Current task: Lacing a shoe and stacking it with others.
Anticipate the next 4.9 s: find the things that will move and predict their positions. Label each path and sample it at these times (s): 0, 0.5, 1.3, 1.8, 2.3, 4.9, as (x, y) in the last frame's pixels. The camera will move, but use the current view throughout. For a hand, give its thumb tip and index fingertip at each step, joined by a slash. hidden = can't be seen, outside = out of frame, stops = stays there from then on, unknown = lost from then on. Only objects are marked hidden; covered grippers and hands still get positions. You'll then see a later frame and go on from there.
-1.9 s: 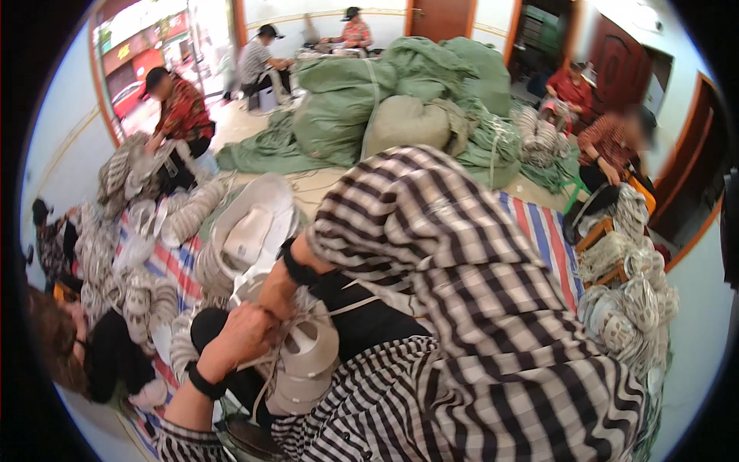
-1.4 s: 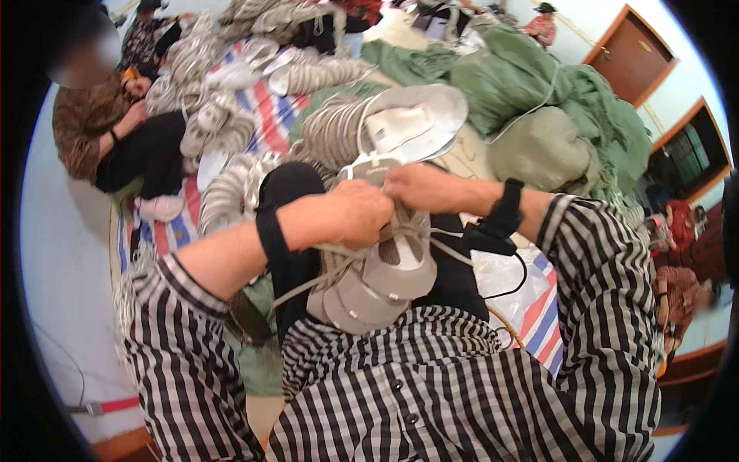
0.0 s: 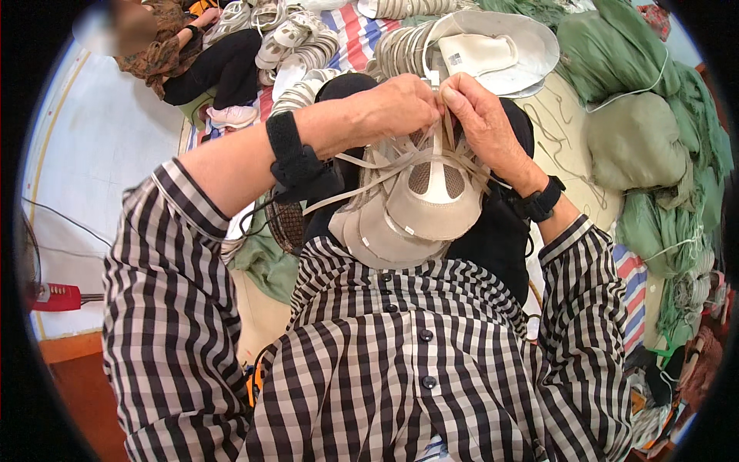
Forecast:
beige Reebok shoe upper: (434, 176) (444, 173) (448, 179) (447, 179) (446, 180) (434, 159)
flat beige shoelace: (434, 156) (445, 148) (453, 155) (452, 153) (452, 153) (433, 179)
left hand: (431, 120)/(426, 132) (450, 91)/(451, 104) (474, 87)/(479, 103) (470, 100)/(473, 106) (466, 99)/(468, 107) (450, 260)/(470, 238)
right hand: (443, 91)/(444, 105) (460, 96)/(465, 97) (485, 91)/(479, 96) (482, 94)/(476, 95) (472, 100)/(473, 99) outside

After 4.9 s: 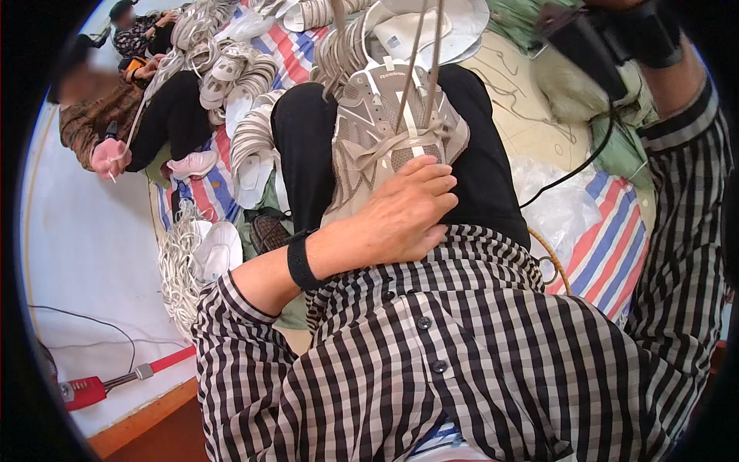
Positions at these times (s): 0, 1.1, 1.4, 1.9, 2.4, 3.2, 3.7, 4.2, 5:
beige Reebok shoe upper: (398, 129) (429, 146) (432, 146) (427, 150) (424, 125) (429, 150) (398, 136) (399, 130) (402, 131)
flat beige shoelace: (404, 129) (425, 85) (433, 85) (439, 96) (440, 88) (441, 92) (408, 110) (407, 120) (409, 123)
left hand: (444, 228)/(458, 199) (428, 122)/(427, 112) (419, 116)/(420, 109) (425, 128)/(430, 116) (447, 159)/(465, 136) (426, 120)/(425, 115) (455, 198)/(464, 193) (441, 207)/(456, 173) (436, 215)/(453, 177)

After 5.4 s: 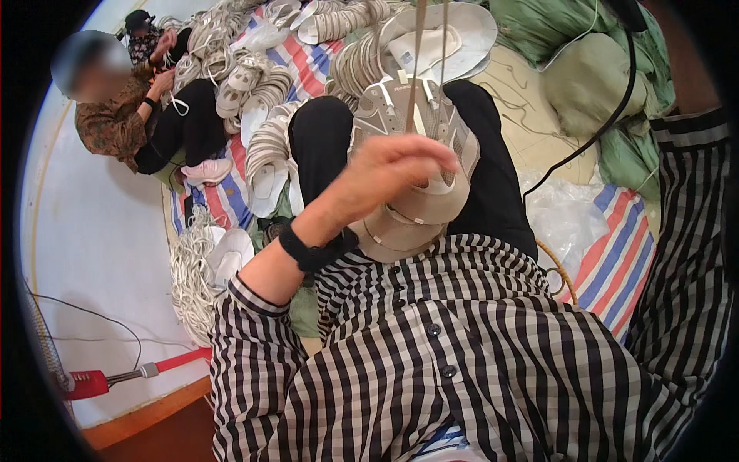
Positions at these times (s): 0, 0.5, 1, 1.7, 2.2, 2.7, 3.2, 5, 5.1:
beige Reebok shoe upper: (416, 139) (423, 154) (416, 150) (419, 150) (406, 149) (403, 150) (408, 150) (414, 153) (415, 153)
flat beige shoelace: (416, 113) (438, 102) (412, 127) (407, 128) stops
left hand: (433, 167)/(449, 159) (449, 105)/(454, 97) (250, 89)/(266, 87) (271, 155)/(273, 139) (428, 225)/(451, 198) (434, 228)/(454, 197) (435, 227)/(454, 198) (348, 129)/(343, 135) (345, 127)/(340, 132)

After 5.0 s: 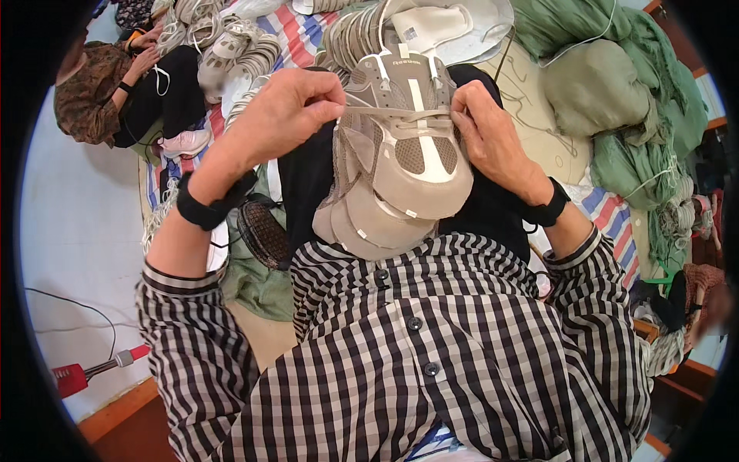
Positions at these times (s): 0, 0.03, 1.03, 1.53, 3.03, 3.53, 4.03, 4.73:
beige Reebok shoe upper: (410, 139) (411, 139) (415, 139) (410, 166) (408, 175) (409, 177) (408, 175) (414, 186)
flat beige shoelace: (404, 114) (405, 114) (409, 121) (412, 153) (408, 177) (407, 169) (421, 159) (429, 148)
left hand: (338, 106)/(333, 112) (336, 103)/(329, 108) (296, 96)/(309, 87) (270, 81)/(277, 82) (287, 157)/(296, 140) (312, 149)/(314, 148) (302, 9)/(321, 4) (416, 129)/(428, 116)
right hand: (458, 115)/(461, 106) (456, 115)/(459, 106) (468, 102)/(460, 79) (454, 180)/(451, 166) (446, 197)/(446, 174) (445, 198)/(445, 173) (445, 194)/(445, 168) (447, 191)/(447, 163)

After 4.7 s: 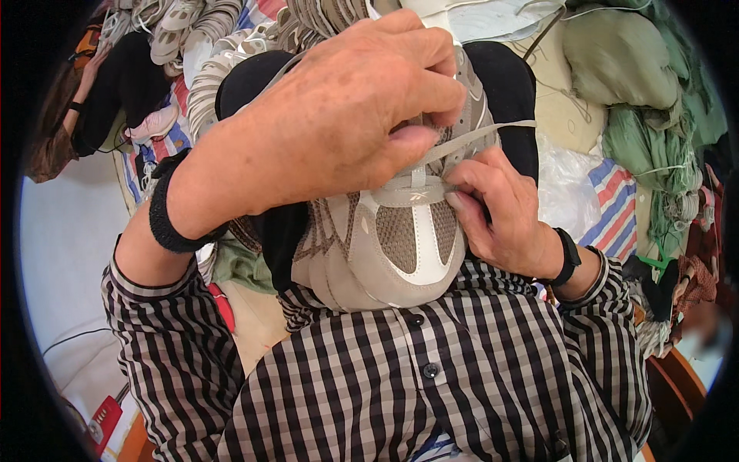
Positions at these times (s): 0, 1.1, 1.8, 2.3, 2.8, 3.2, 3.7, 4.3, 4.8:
beige Reebok shoe upper: (410, 191) (413, 193) (407, 174) (409, 175) (403, 175) (405, 173) (405, 177) (422, 180) (420, 180)
flat beige shoelace: (432, 157) (426, 159) (407, 155) (418, 156) (409, 164) (410, 162) (414, 167) (426, 160) (428, 159)
left hand: (415, 127)/(434, 113) (402, 138)/(404, 129) (343, 137)/(348, 133) outside (386, 269)/(413, 251) (391, 271)/(425, 255) (392, 278)/(428, 261) (348, 137)/(369, 108) (342, 127)/(357, 117)
right hand: (449, 193)/(453, 171) (479, 146)/(472, 135) (467, 149)/(458, 125) (463, 157)/(453, 124) (475, 135)/(463, 117) (457, 178)/(456, 167) (456, 189)/(454, 189) (484, 156)/(482, 150) (480, 159)/(479, 150)

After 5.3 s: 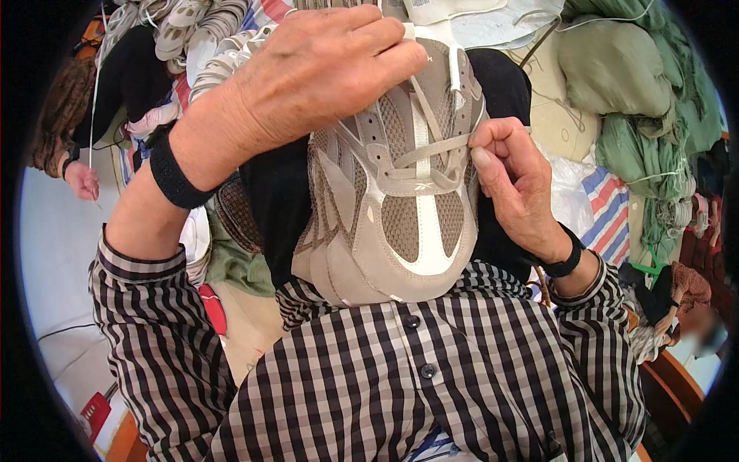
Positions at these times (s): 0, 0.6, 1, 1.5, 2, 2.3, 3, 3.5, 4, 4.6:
beige Reebok shoe upper: (416, 171) (410, 164) (407, 162) (413, 149) (408, 116) (412, 104) (401, 95) (415, 88) (397, 94) (399, 88)
flat beige shoelace: (432, 148) (423, 138) (414, 134) (414, 126) (403, 88) (410, 77) (394, 76) (409, 78) (395, 84) (402, 79)
left hand: (379, 63)/(410, 47) (308, 73)/(321, 62) (253, 65)/(269, 46) (185, 93)/(193, 74) (171, 53)/(172, 46) (173, 82)/(169, 81) (162, 165)/(161, 164) (146, 210)/(148, 212) (134, 249)/(135, 250) (140, 265)/(141, 267)
right hand: (477, 152)/(475, 142) (471, 151)/(467, 142) (468, 147)/(465, 138) (469, 135)/(468, 111) (448, 87)/(441, 70) (461, 77)/(461, 65) (594, 115)/(590, 95) (665, 207)/(669, 197) (651, 243)/(654, 238) (651, 241)/(650, 236)

